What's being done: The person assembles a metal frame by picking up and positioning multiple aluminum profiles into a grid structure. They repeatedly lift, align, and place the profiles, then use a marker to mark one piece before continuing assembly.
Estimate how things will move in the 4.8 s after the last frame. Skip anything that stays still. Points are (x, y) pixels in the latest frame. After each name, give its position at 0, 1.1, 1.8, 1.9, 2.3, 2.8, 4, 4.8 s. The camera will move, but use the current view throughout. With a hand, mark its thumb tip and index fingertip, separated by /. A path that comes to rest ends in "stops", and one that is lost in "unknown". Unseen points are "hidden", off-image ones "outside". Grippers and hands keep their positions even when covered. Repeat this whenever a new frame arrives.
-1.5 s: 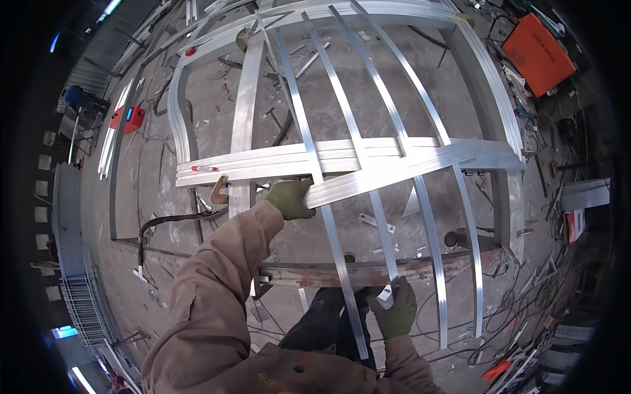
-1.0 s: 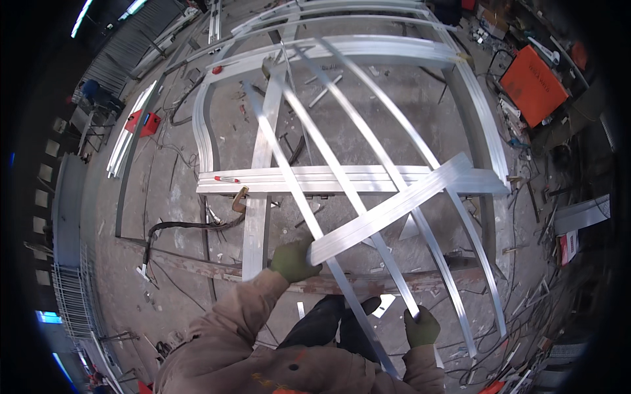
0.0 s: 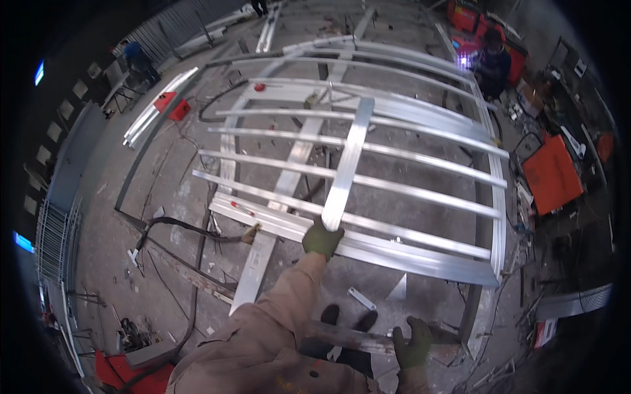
aluminum grid assembly with four slats: (350, 161) (352, 159) (346, 180) (346, 180) (348, 176) (349, 169) (353, 159) (355, 158)
left hand: (344, 233)/(323, 222) (348, 211)/(335, 205) (348, 201)/(329, 200) (346, 200)/(330, 199) (346, 201)/(338, 209) (346, 199)/(342, 204) (338, 203)/(333, 214) (338, 203)/(335, 212)
right hand: (397, 332)/(410, 321) (392, 305)/(400, 294) (345, 209)/(341, 212) (342, 210)/(342, 212) (340, 211)/(343, 209) (341, 210)/(345, 209) (345, 199)/(339, 212) (348, 198)/(340, 209)

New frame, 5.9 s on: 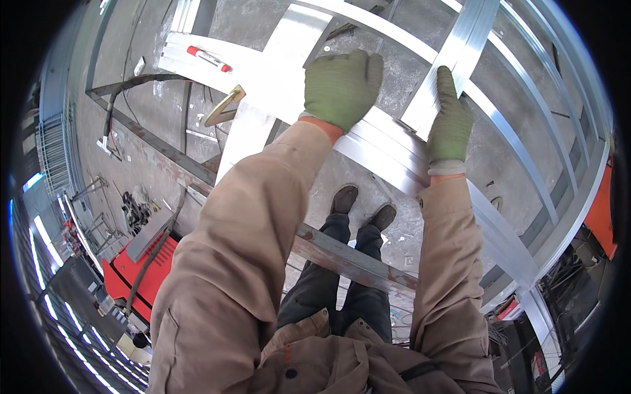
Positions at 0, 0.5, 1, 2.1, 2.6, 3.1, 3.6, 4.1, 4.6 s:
aluminum grid assembly with four slats: (473, 25) (473, 22) (476, 12) outside outside outside outside (454, 28) (443, 73)
left hand: (380, 58)/(359, 69) (384, 65)/(366, 75) (424, 143)/(396, 106) (410, 126)/(387, 103) (409, 120)/(386, 100) (401, 113)/(381, 97) (407, 111)/(390, 94) (421, 113)/(398, 99) (441, 110)/(401, 91)
right hand: (440, 80)/(440, 71) (450, 72)/(439, 81) (449, 80)/(422, 88) (443, 38)/(448, 53) (445, 36)/(451, 50) (441, 35)/(451, 46) (439, 36)/(452, 44) (440, 35)/(444, 43) (460, 33)/(460, 47)

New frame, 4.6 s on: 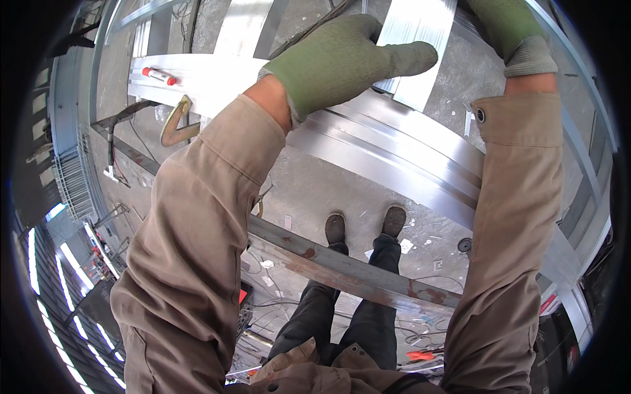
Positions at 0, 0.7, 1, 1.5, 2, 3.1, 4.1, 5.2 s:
aluminum grid assembly with four slats: (422, 15) outside outside outside outside outside outside hidden
left hand: (432, 63)/(376, 57) (420, 54)/(382, 48) (418, 53)/(383, 46) (405, 56)/(377, 47) (405, 54)/(368, 51) (399, 52)/(369, 49) (410, 51)/(383, 48) (409, 63)/(373, 55)

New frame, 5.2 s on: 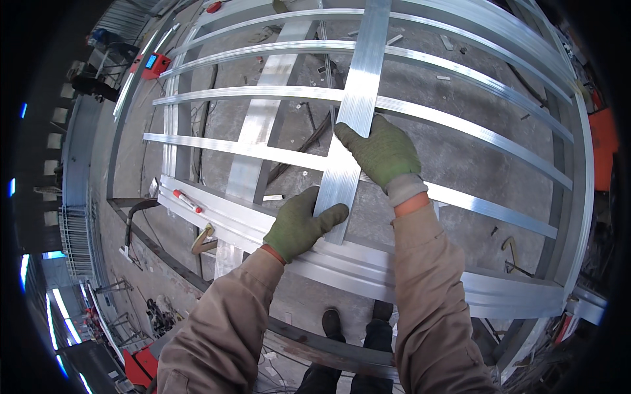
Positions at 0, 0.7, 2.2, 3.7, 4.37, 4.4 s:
aluminum grid assembly with four slats: (364, 79) (364, 93) (429, 274) (71, 178) stops
left hand: (345, 208)/(330, 199) (347, 204)/(331, 193) (368, 374)/(363, 347) outside outside outside
right hand: (341, 128)/(362, 130) (345, 134)/(364, 135) (385, 337)/(411, 313) outside/(325, 390) (215, 376)/(231, 369) (210, 374)/(226, 367)

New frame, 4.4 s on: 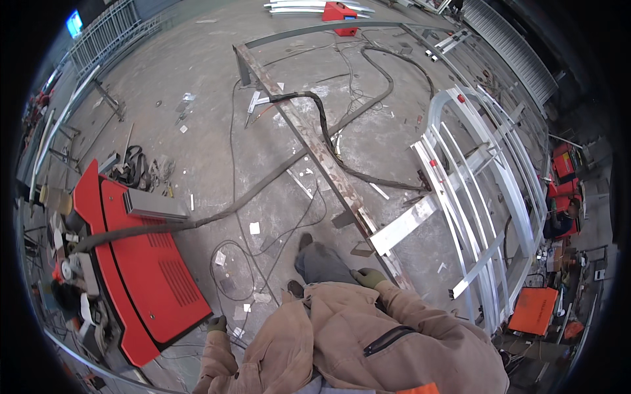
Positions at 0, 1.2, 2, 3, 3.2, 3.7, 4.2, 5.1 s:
left hand: (224, 312)/(225, 317) (177, 179)/(177, 191) (157, 86)/(156, 92) (167, 34)/(165, 38) (181, 25)/(179, 29) (209, 14)/(208, 16) outside outside/(310, 1)
right hand: (352, 272)/(358, 274) (238, 96)/(248, 102) (211, 59)/(219, 64) (207, 41)/(211, 48) (214, 34)/(216, 42) (234, 17)/(235, 23) (243, 9)/(238, 14) (292, 1)/(285, 3)

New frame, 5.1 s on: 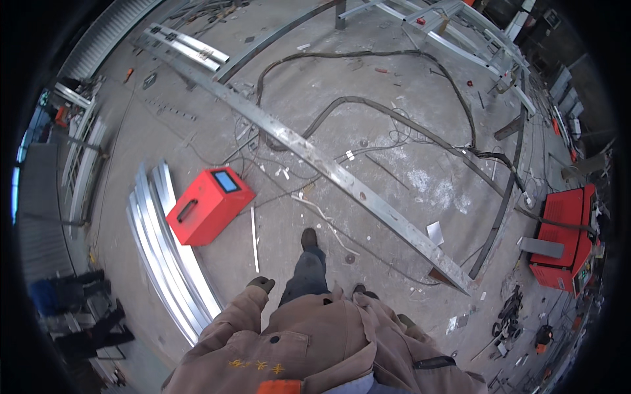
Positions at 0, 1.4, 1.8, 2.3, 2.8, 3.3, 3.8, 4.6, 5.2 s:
left hand: (276, 282)/(271, 283) (266, 154)/(257, 162) (258, 105)/(248, 124) (271, 65)/(262, 71) (284, 17)/(278, 22) (307, 2)/(301, 5) outside outside outside
right hand: (364, 305)/(368, 316) (352, 73)/(354, 83) (348, 42)/(351, 50) (363, 31)/(367, 38) (362, 28)/(364, 36) (354, 29)/(357, 34) (362, 19)/(362, 28) outside outside

